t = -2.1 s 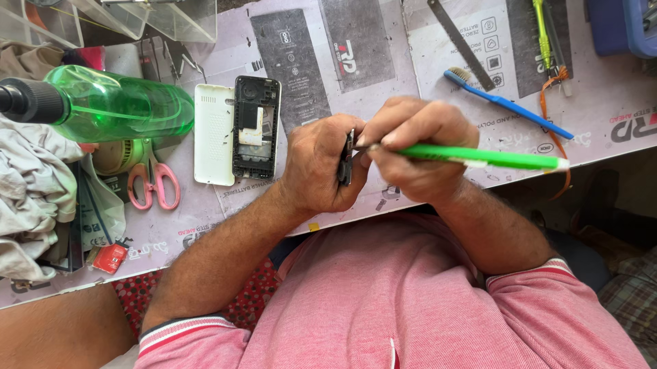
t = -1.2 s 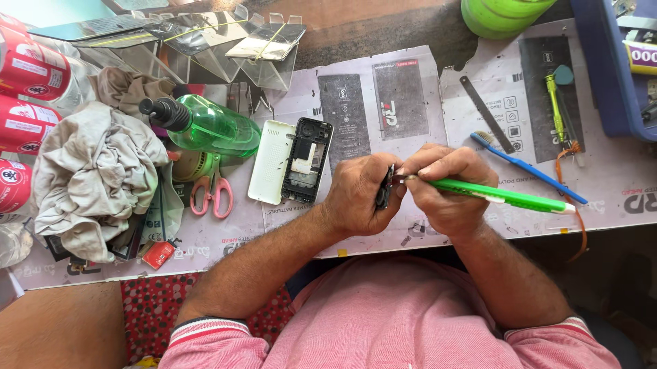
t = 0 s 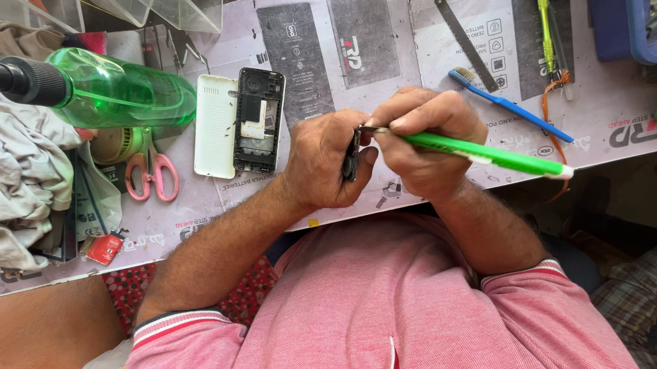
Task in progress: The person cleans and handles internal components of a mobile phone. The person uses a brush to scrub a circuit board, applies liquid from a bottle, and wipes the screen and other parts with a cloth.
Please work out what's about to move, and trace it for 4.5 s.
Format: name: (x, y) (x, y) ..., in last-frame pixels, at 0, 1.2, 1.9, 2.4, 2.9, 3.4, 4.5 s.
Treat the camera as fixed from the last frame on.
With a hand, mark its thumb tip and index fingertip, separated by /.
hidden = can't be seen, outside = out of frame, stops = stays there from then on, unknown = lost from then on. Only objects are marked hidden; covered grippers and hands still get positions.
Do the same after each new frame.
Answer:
right hand: (379, 124)/(406, 118) (380, 130)/(406, 126) (378, 133)/(403, 129) (380, 136)/(408, 129) (377, 141)/(404, 135) (374, 137)/(404, 132) (382, 133)/(408, 123)

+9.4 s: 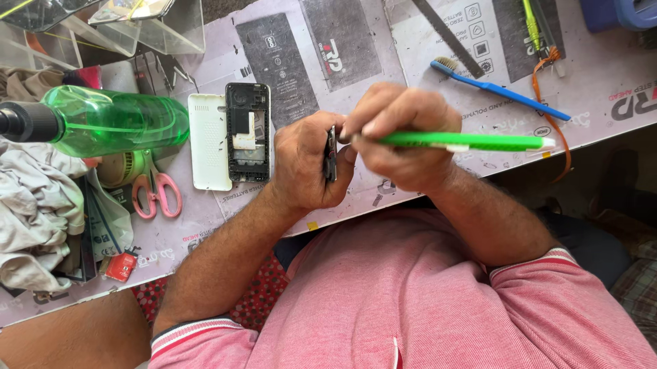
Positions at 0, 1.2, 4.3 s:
green utility knife: (450, 140) (549, 122) (367, 78)
blue phone circuit board: (331, 154) (326, 145) (300, 144)
left hand: (356, 142)/(344, 123) (342, 133)/(331, 111) (194, 162)/(141, 177)
right hand: (358, 135)/(377, 130) (414, 120)/(429, 105) (299, 121)/(302, 132)

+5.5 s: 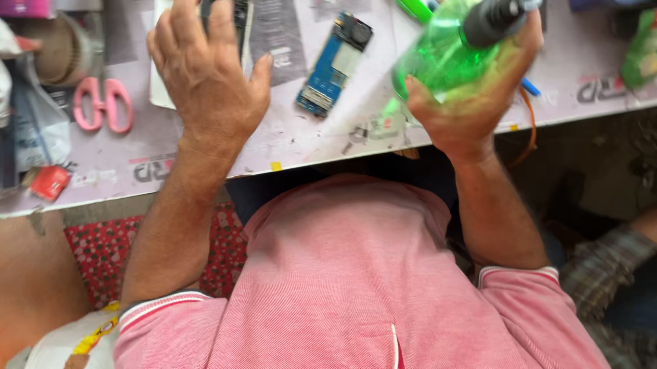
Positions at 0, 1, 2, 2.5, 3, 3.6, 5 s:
blue phone circuit board: (335, 65) (335, 65) (369, 38) (371, 52) (376, 59) (374, 69) (365, 66)
green spray bottle: (459, 56) (474, 55) (483, 56) (492, 61) (497, 66) (520, 70) (457, 122)
left hand: (267, 57)/(224, 0) (371, 74)/(329, 16) (365, 63)/(347, 27) (376, 31)/(385, 19) (359, 18)/(388, 22) (357, 22)/(405, 29) (351, 9)/(408, 33)
right hand: (410, 82)/(512, 18) (435, 83)/outside (440, 81)/outside (451, 88)/outside (497, 80)/outside (478, 101)/(540, 10) (419, 118)/(426, 29)

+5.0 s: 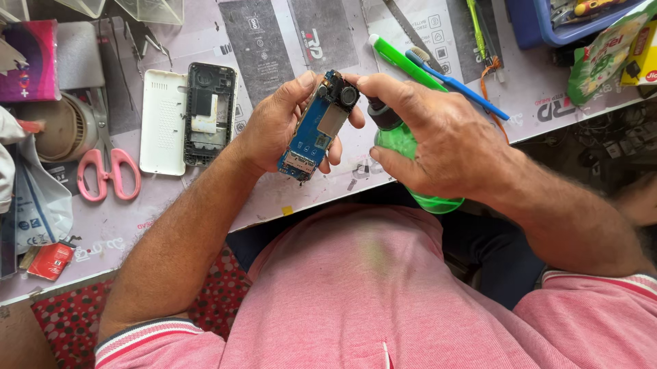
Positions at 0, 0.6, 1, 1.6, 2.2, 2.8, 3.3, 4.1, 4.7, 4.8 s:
blue phone circuit board: (319, 125) (318, 125) (314, 121) (304, 110) (305, 110) (304, 109) (303, 112) (312, 106) (314, 117) (317, 117)
green spray bottle: (411, 156) (402, 155) (402, 164) (376, 188) (352, 194) (366, 179) (346, 110) outside stops
blue toothbrush: (457, 85) (457, 85) (457, 85) (457, 85) (457, 85) (457, 85) (457, 85) (456, 67) (380, 97) (367, 107)
left hand: (302, 71)/(356, 82) (305, 72)/(357, 82) (296, 65)/(353, 75) (277, 57)/(330, 65) (279, 62)/(325, 66) (275, 60)/(328, 62) (292, 66)/(327, 68) (307, 76)/(345, 78) (319, 128)/(347, 68) (320, 127)/(349, 71)
right hand: (379, 155)/(367, 84) (372, 157)/(372, 87) (376, 165)/(380, 96) (353, 198)/(338, 137) (332, 202)/(309, 148) (341, 182)/(329, 121) unknown

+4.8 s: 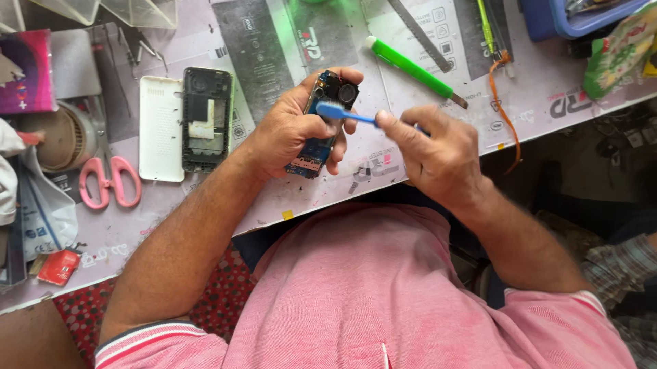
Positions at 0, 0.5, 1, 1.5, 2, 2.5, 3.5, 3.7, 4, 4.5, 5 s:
blue toothbrush: (372, 121) (370, 115) (375, 100) (376, 91) (365, 107) (384, 90) (384, 103) (386, 106) (362, 112) (381, 88) (401, 105)
right hand: (397, 123)/(384, 107) (397, 113)/(388, 98) (394, 112)/(386, 95) (391, 110)/(383, 90) (389, 109)/(382, 91) (394, 105)/(388, 86) (399, 110)/(392, 92) (395, 114)/(387, 97) (387, 119)/(373, 106) (394, 101)/(386, 82) (412, 107)/(404, 92)

